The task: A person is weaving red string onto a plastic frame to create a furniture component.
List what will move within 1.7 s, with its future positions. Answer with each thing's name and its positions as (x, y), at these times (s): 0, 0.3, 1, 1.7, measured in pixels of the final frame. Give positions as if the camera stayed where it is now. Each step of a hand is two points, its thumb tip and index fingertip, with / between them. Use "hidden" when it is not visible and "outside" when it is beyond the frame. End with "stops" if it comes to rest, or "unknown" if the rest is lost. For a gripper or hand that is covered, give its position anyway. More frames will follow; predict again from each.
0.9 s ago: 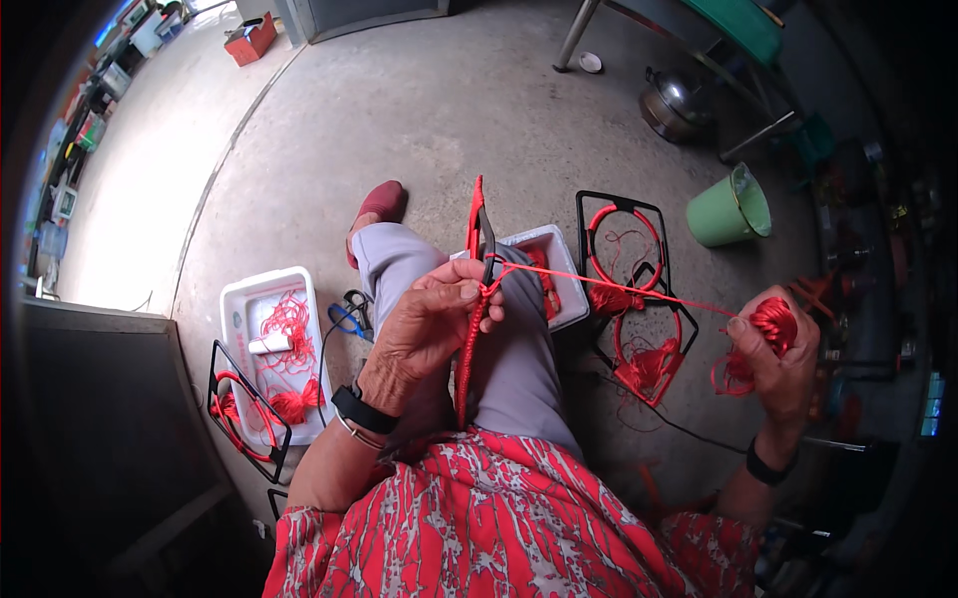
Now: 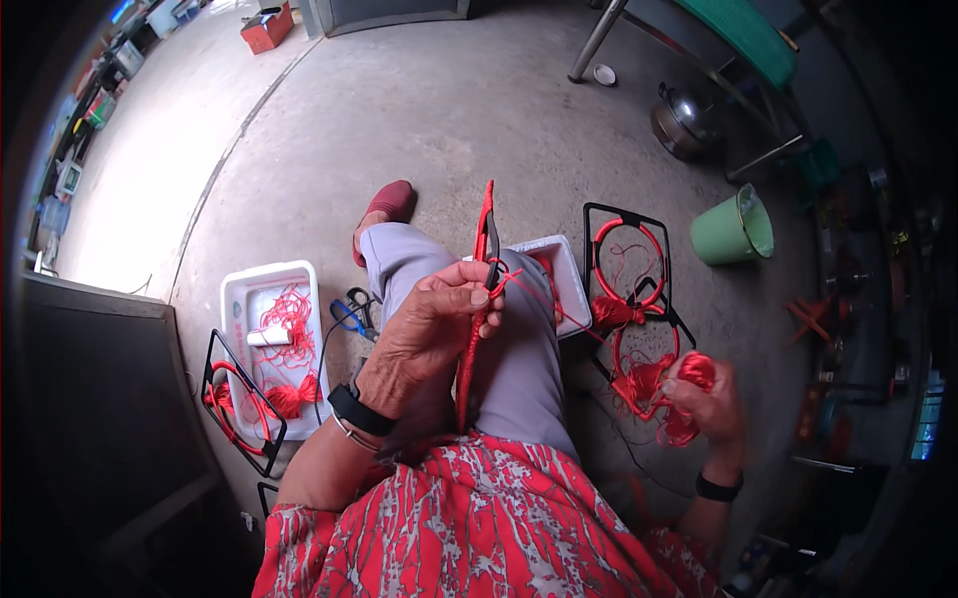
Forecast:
bundle of red string: (690, 386) (626, 340) (561, 319) (552, 318)
left hand: (482, 292)/(493, 274) (490, 294)/(500, 276) (500, 302)/(508, 283) (496, 302)/(511, 282)
right hand: (674, 380)/(677, 380) (588, 338)/(592, 330) (529, 316)/(525, 299) (518, 312)/(526, 304)

